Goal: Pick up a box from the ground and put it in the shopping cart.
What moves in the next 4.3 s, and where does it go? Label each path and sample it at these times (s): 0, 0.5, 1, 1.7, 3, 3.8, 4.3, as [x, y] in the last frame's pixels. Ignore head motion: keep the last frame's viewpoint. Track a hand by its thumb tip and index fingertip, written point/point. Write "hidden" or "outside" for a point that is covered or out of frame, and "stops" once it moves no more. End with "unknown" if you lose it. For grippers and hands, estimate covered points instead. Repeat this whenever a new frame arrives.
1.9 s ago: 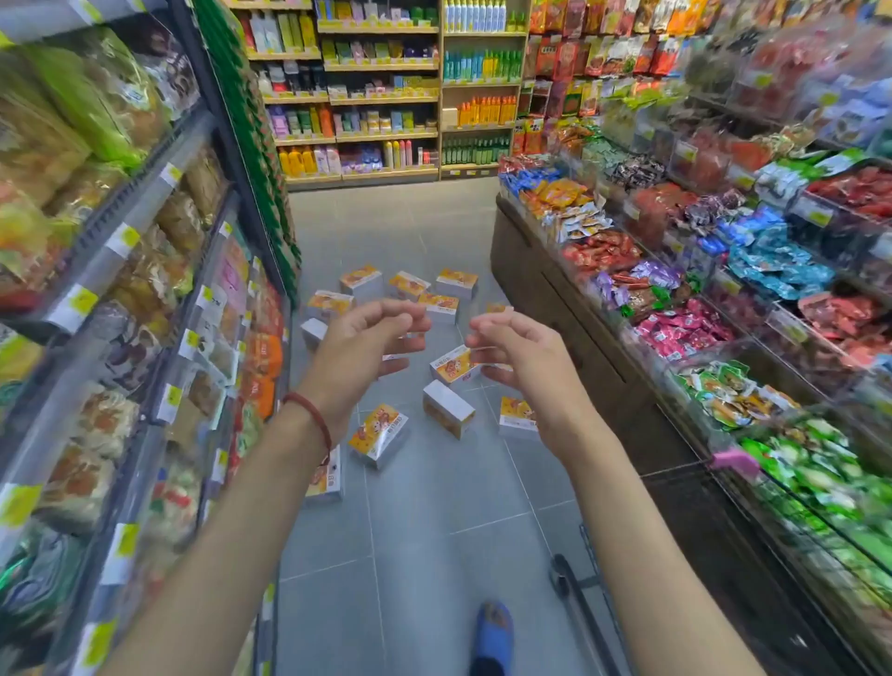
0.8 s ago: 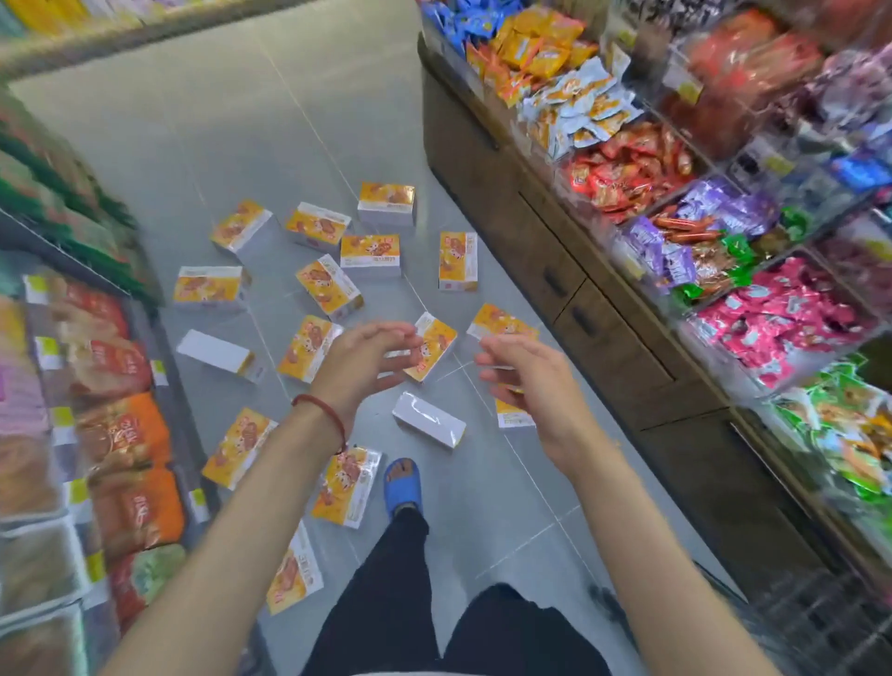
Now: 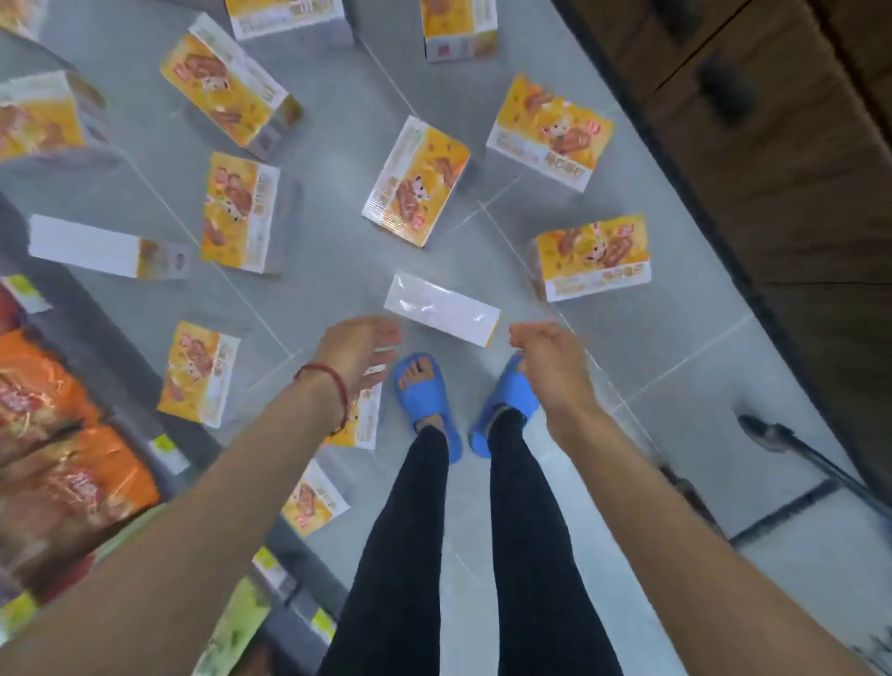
yellow and white snack box: [442, 309] [444, 311] [443, 318] [478, 346] outside outside outside
left hand: [391, 327]/[402, 326] [406, 266]/[386, 284] [412, 282]/[414, 292] [392, 343]/[411, 326] unknown
right hand: [514, 330]/[505, 336] [495, 294]/[498, 308] [480, 305]/[474, 310] [543, 394]/[579, 326] unknown

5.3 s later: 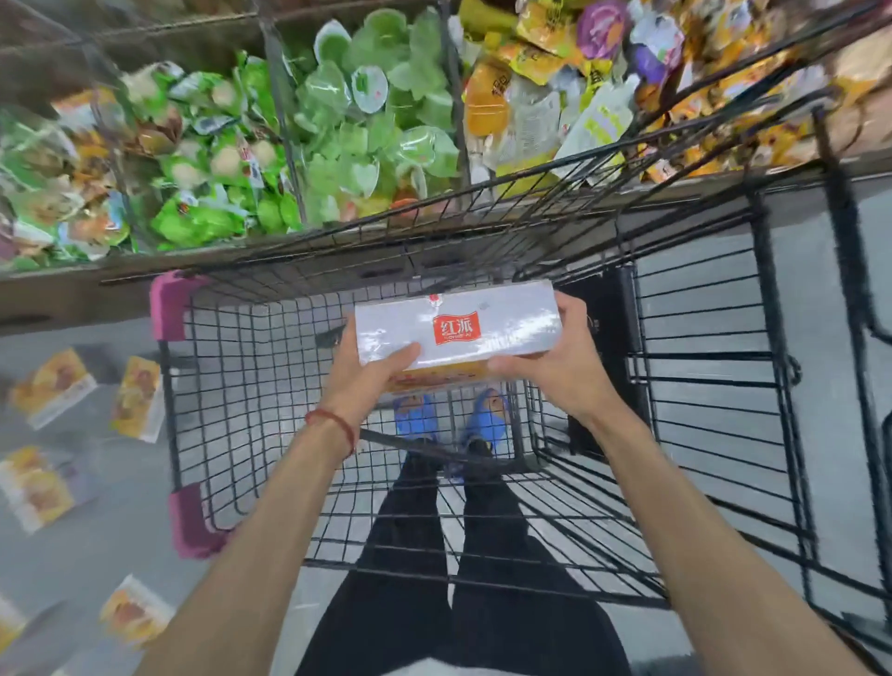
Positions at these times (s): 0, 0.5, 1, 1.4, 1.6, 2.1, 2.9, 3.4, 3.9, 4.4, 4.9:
yellow and white snack box: [457, 332] [458, 308] [460, 289] stops
left hand: [422, 351]/[390, 319] [418, 327]/[397, 298] [421, 306]/[393, 279] [409, 313]/[388, 290] [386, 343]/[383, 332] [312, 495]/[312, 469] outside outside outside outside [70, 447]/[85, 444]
right hand: [491, 372]/[542, 303] [479, 334]/[513, 285] [477, 311]/[509, 261] [464, 327]/[487, 294] [438, 352]/[444, 324] [402, 477]/[391, 448] outside outside outside outside [60, 392]/[64, 396]

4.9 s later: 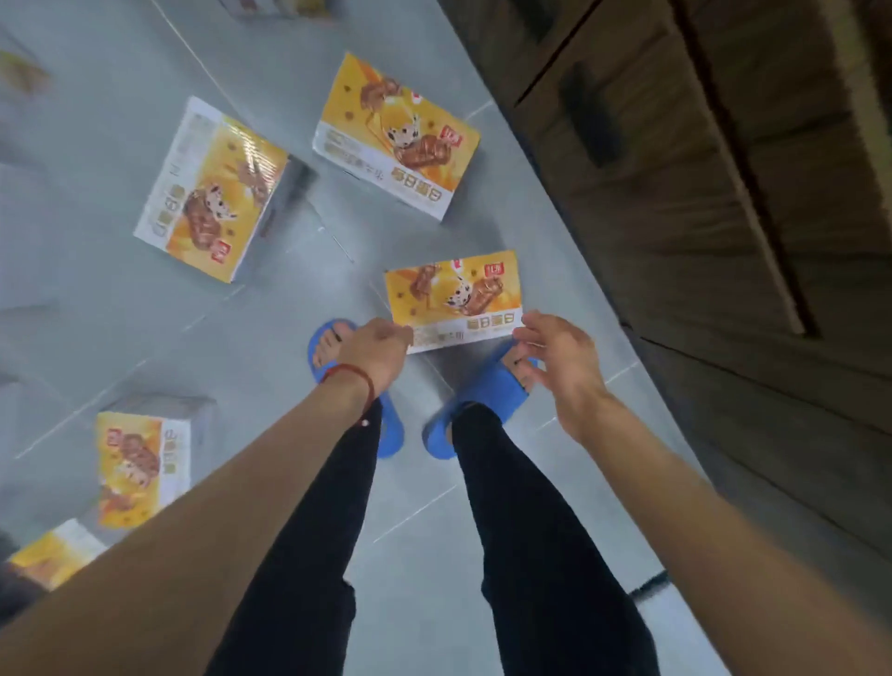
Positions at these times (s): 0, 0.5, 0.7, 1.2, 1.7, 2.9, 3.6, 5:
yellow and white snack box: [454, 300] [457, 303] [455, 304] [449, 310] [448, 322] hidden hidden outside
left hand: [395, 327]/[396, 326] [405, 242]/[396, 277] [402, 264]/[409, 283] [387, 313]/[379, 289] [420, 306]/[373, 281] unknown
right hand: [528, 320]/[519, 325] [511, 237]/[499, 266] [495, 240]/[492, 275] [488, 302]/[520, 290] [469, 316]/[503, 292] unknown

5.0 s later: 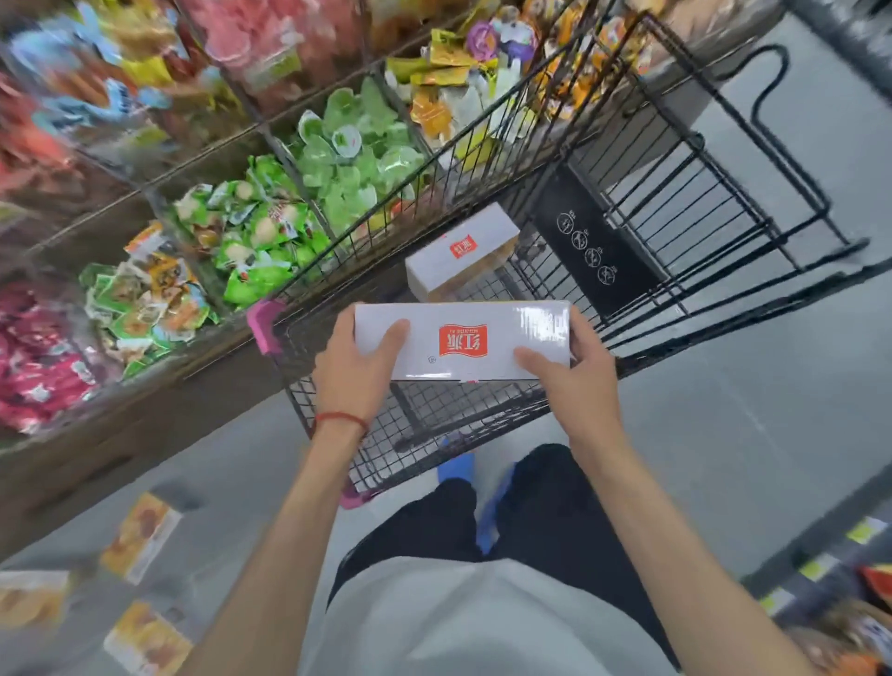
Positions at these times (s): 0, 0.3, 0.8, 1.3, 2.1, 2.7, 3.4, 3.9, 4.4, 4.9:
yellow and white snack box: [463, 340] [484, 335] [498, 320] [485, 310] [489, 299] [467, 273] [467, 273] [467, 273] [467, 273] hidden
left hand: [400, 317]/[373, 308] [444, 307]/[419, 306] [471, 293]/[447, 305] [454, 287]/[434, 307] [458, 297]/[438, 303] [485, 336]/[477, 325] outside outside outside outside
right hand: [518, 355]/[543, 308] [536, 316]/[553, 278] [532, 280]/[544, 250] [503, 268]/[513, 251] [509, 279]/[518, 247] [526, 339]/[505, 320] [494, 661]/[460, 671] outside outside outside

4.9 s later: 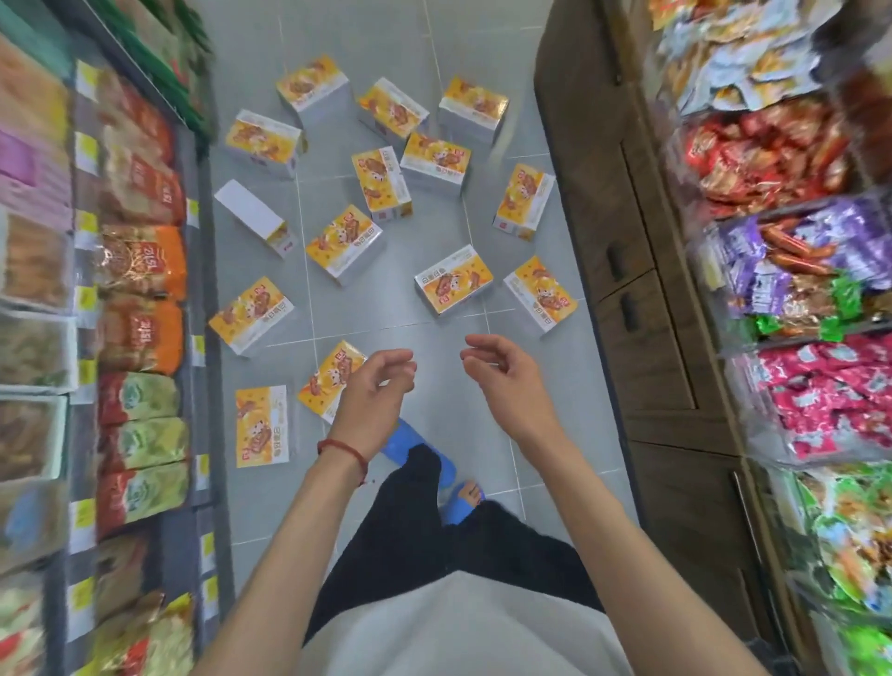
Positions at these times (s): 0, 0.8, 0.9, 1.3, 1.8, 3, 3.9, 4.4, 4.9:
yellow and white snack box: [333, 381] [333, 381] [333, 381] [333, 381] [337, 381] [325, 335] [323, 441] outside outside
left hand: [407, 366]/[414, 352] [306, 364]/[306, 358] [301, 374]/[304, 373] [318, 397]/[322, 405] [302, 382]/[314, 398] [279, 347]/[267, 360] [267, 411]/[265, 377] [422, 671]/[430, 601] outside
right hand: [472, 358]/[466, 338] [349, 318]/[345, 317] [350, 329]/[346, 328] [350, 356]/[357, 355] [335, 351]/[346, 354] [351, 318]/[366, 301] [355, 461]/[405, 433] outside outside

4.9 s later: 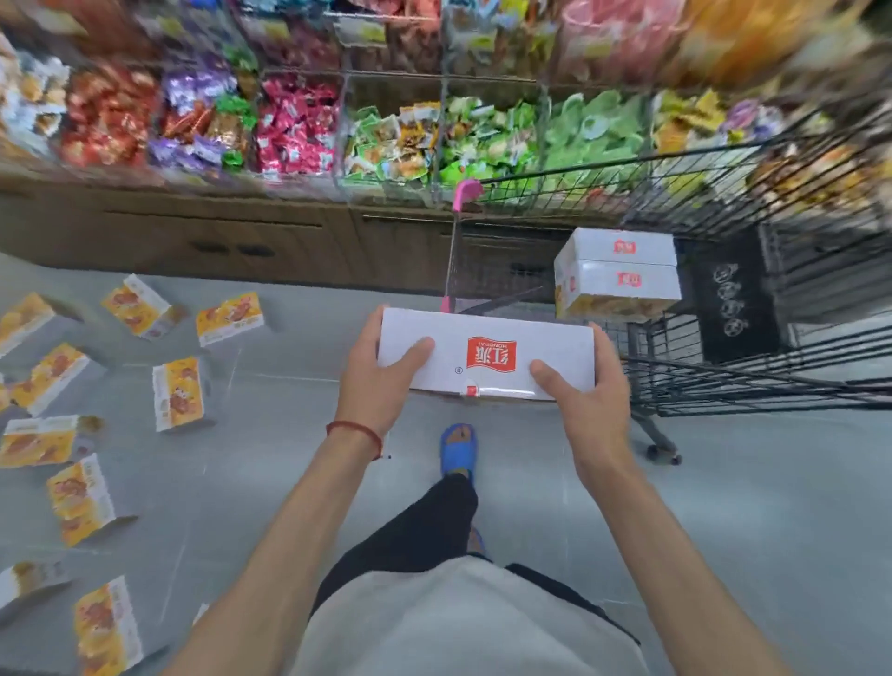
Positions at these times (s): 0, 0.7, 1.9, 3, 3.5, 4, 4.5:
yellow and white snack box: [488, 355] [651, 258] [631, 320] stops
left hand: [425, 336]/[400, 311] [607, 224]/[585, 199] [599, 294]/[578, 296] [610, 296]/[597, 293] [613, 286]/[601, 285] [643, 359]/[636, 347] [452, 537]/[445, 523]
right hand: [533, 365]/[569, 328] [701, 272]/[744, 249] [664, 315]/[680, 298] [666, 319]/[670, 298] [683, 303]/[673, 292] [688, 326]/[667, 316] [497, 471]/[476, 460]

